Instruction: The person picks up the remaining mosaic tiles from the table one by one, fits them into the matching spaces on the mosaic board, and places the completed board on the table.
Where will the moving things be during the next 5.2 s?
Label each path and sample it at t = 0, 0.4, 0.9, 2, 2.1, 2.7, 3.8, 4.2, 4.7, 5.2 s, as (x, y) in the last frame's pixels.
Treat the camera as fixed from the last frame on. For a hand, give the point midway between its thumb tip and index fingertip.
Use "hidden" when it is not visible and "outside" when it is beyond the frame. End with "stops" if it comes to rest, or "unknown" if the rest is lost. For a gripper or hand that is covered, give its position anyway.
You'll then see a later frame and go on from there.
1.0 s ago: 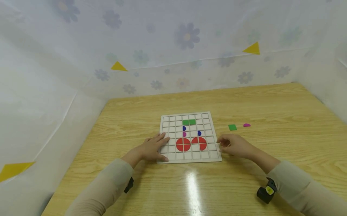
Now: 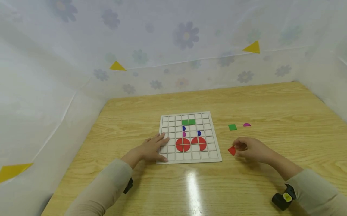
red quarter-circle tile: (232, 151) (232, 151) (232, 150) (233, 148) (232, 148) (225, 146) (213, 145) (207, 143) (204, 142) (199, 141)
right hand: (235, 151) (234, 152) (234, 151) (231, 149) (230, 149) (223, 148) (214, 144) (210, 144) (204, 142) (200, 142)

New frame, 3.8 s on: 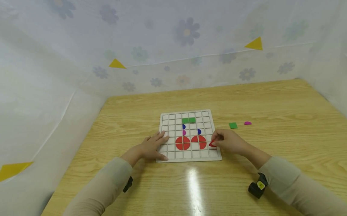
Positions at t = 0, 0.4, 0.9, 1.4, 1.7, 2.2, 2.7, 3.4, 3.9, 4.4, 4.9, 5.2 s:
red quarter-circle tile: (213, 144) (207, 142) (203, 141) (199, 140) (199, 140) (198, 142) (196, 144) stops
right hand: (214, 143) (210, 143) (204, 141) (200, 141) (200, 140) (199, 141) (197, 143) (196, 143) (196, 144) (196, 144) (196, 143) (200, 142)

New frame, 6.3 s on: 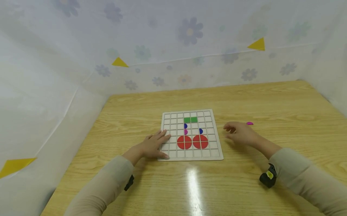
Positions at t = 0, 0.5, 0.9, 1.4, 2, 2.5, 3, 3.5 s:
magenta semicircle tile: (249, 124) (249, 123) (249, 123) (249, 123) (249, 123) (247, 125) (246, 125) (237, 123)
right hand: (226, 133) (237, 127) (244, 125) (249, 122) (250, 124) (250, 126) (245, 125) (237, 123)

